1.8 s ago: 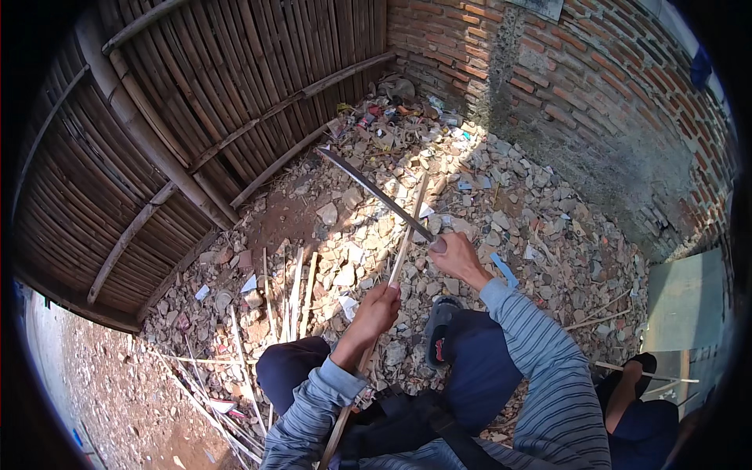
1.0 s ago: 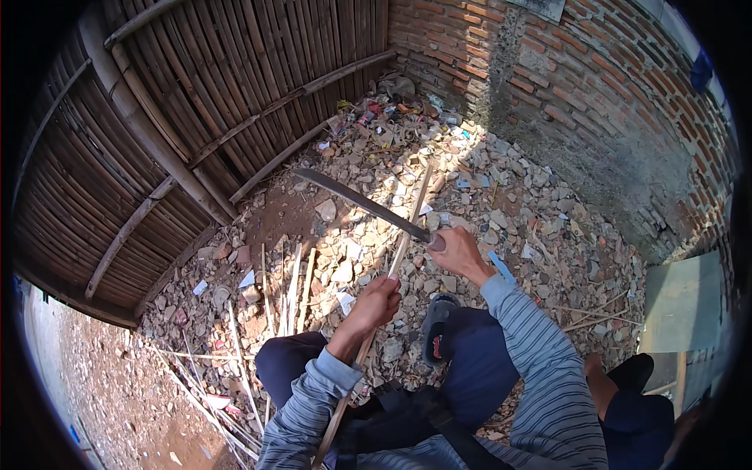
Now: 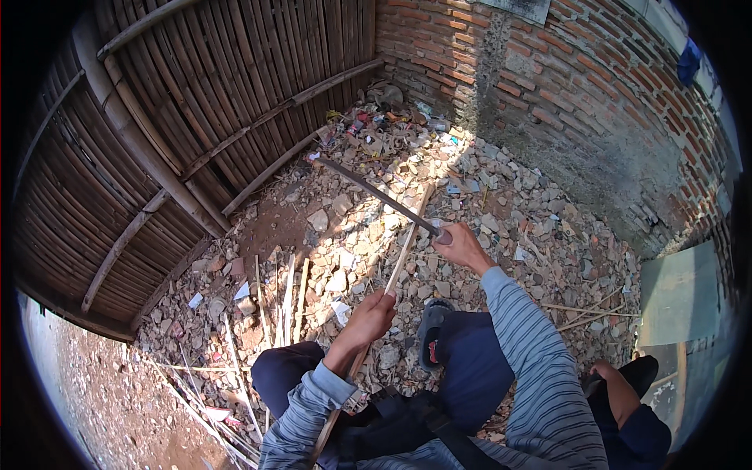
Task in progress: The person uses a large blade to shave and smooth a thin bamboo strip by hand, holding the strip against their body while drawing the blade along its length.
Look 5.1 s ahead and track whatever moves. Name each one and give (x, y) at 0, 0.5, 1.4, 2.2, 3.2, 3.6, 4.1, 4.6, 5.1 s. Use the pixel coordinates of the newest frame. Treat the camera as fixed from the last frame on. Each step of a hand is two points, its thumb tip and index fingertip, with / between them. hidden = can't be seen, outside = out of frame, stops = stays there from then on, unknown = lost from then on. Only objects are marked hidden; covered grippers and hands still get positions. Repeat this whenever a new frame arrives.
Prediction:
machete with wooden handle: (388, 201) (374, 214) (400, 198) (413, 191) (362, 240) (344, 254) (347, 245) (344, 256) (335, 257)
long thin bamboo strip: (378, 315) (374, 315) (378, 320) (377, 320) (371, 313) (370, 308) (371, 306) (368, 307) (363, 306)
left hand: (393, 294)/(392, 312) (389, 291)/(384, 304) (393, 299)/(386, 308) (394, 298)/(387, 308) (379, 285)/(384, 298) (378, 278)/(377, 295) (379, 277)/(375, 297) (374, 275)/(381, 296) (377, 279)/(372, 294)
right hand: (436, 242)/(446, 241) (434, 245)/(444, 243) (449, 237)/(454, 236) (451, 233)/(457, 233) (419, 266)/(420, 260) (412, 276)/(412, 269) (414, 266)/(420, 262) (416, 273)/(410, 263) (408, 273)/(402, 261)

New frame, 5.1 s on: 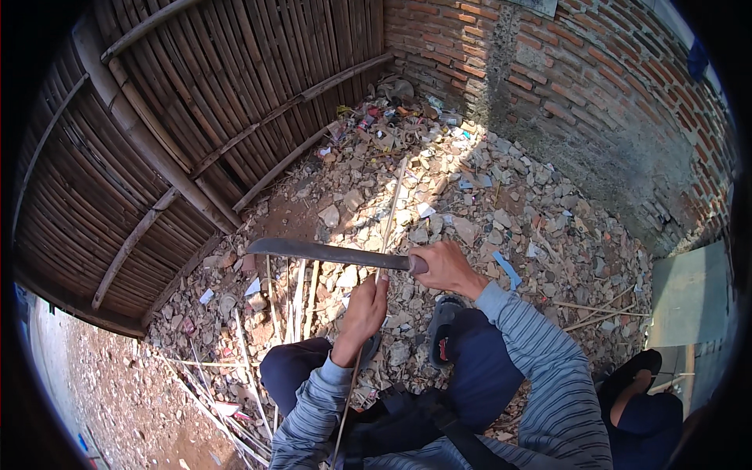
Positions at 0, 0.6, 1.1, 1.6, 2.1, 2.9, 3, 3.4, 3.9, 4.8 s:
machete with wooden handle: (343, 255) (340, 257) (334, 271) (335, 261) (345, 245) (336, 265) (347, 242) (349, 235) stops
right hand: (417, 270)/(411, 259) (404, 277)/(404, 267) (389, 289)/(412, 278) (389, 280)/(411, 274) (395, 269)/(417, 265) (391, 281)/(414, 271) (397, 271)/(418, 264) (394, 264)/(415, 260) (400, 256)/(419, 254) (410, 257)/(429, 260)

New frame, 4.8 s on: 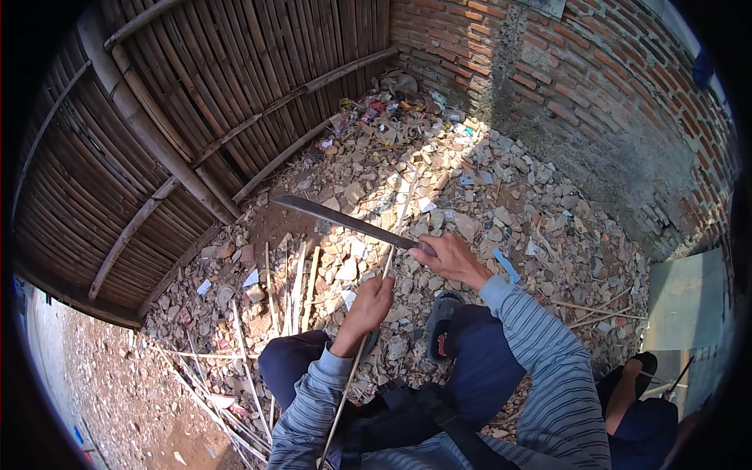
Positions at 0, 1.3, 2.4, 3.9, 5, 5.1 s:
machete with wooden handle: (358, 226) (356, 210) (346, 246) (358, 225) (351, 239) (344, 255)
right hand: (413, 250)/(432, 254) (412, 250)/(430, 251) (416, 268)/(418, 253) (419, 256)/(421, 251) stops

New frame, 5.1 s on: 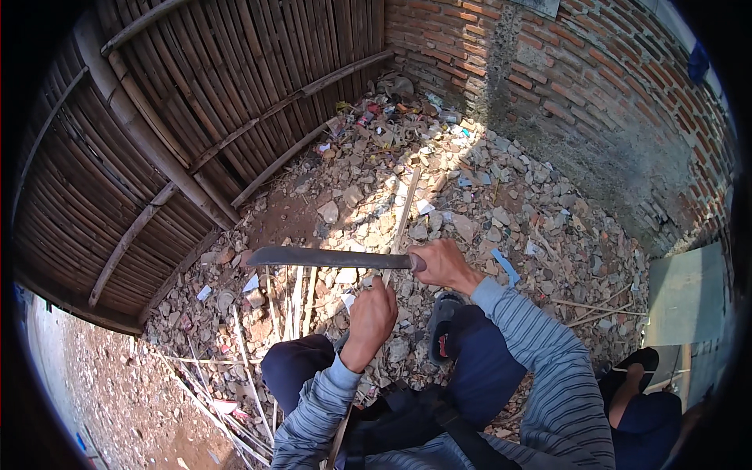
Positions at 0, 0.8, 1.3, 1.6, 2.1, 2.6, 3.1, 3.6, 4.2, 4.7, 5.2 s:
machete with wooden handle: (343, 258) (352, 242) (357, 240) (395, 193) (373, 212) (397, 194) (430, 158) (493, 155) (543, 150) (516, 145) (434, 152)
long thin bamboo strip: (380, 302) (380, 308) (381, 309) (384, 314) (377, 309) (384, 314) (383, 315) (366, 284) (399, 280) (383, 262) (350, 266)
left hand: (391, 289)/(381, 293) (392, 292)/(382, 297) (392, 294)/(382, 298) (397, 299)/(387, 301) (392, 293)/(381, 297) (398, 301)/(386, 305) (398, 300)/(386, 303) (375, 291)/(362, 283) (431, 247)/(426, 235) (421, 240)/(415, 242) (390, 233)/(383, 228)
right hand: (417, 264)/(417, 257) (422, 261)/(422, 253) (424, 255)/(428, 247) (442, 235)/(445, 230) (427, 247)/(432, 245) (442, 235)/(449, 231) (440, 218)/(440, 222) (465, 202)/(463, 205) (493, 194)/(491, 197) (481, 204)/(478, 208) (455, 212)/(460, 218)

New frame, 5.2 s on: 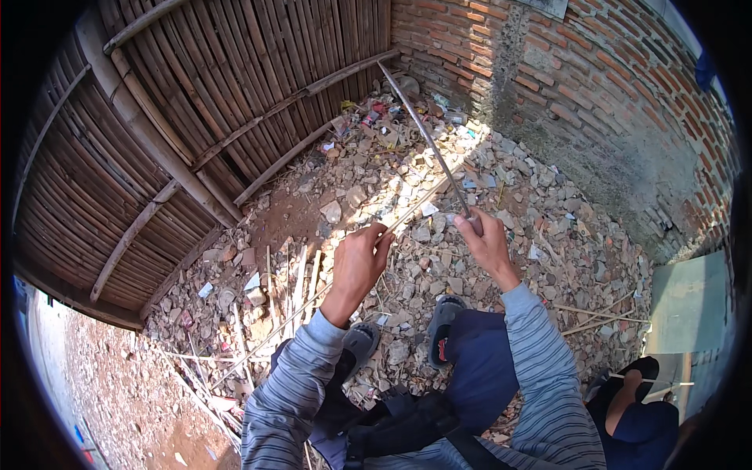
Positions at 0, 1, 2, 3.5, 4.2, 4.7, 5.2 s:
machete with wooden handle: (438, 155) (367, 197) (358, 219) (367, 212) (357, 222) (354, 222) (359, 218)
long thin bamboo strip: (349, 269) (349, 270) (354, 288) (363, 293) stops
left hand: (391, 237)/(384, 231) (380, 237)/(374, 236) (380, 258)/(375, 264) (389, 265)/(380, 272) (383, 264)/(379, 268) stops
right hand: (458, 217)/(463, 222) (417, 253)/(431, 240) (398, 266)/(415, 257) (412, 265)/(418, 258) stops

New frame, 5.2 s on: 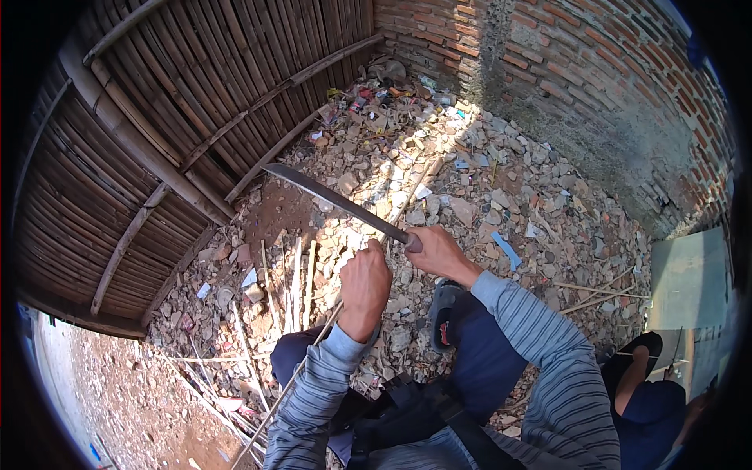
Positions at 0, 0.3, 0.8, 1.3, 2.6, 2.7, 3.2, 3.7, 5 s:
machete with wooden handle: (349, 206) (346, 213) (364, 197) (357, 200) (372, 195) (366, 198) (401, 177) (409, 167) (415, 181)
long thin bamboo strip: (357, 282) (360, 281) (361, 282) (358, 285) (360, 286) (359, 288) (357, 290) (354, 296) (348, 309)
left hand: (375, 256)/(373, 257) (377, 256)/(374, 257) (379, 257)/(376, 259) (378, 258)/(375, 260) (380, 262)/(378, 262) (382, 263)/(379, 263) (385, 261)/(380, 265) (384, 267)/(379, 270) (383, 272)/(378, 272)
right hand: (410, 252)/(410, 246) (407, 256)/(408, 249) (413, 246)/(415, 241) (414, 248)/(415, 241) (424, 240)/(424, 230) (426, 241)/(426, 232) (442, 226)/(443, 215) (451, 219)/(457, 215) (449, 228)/(453, 219)

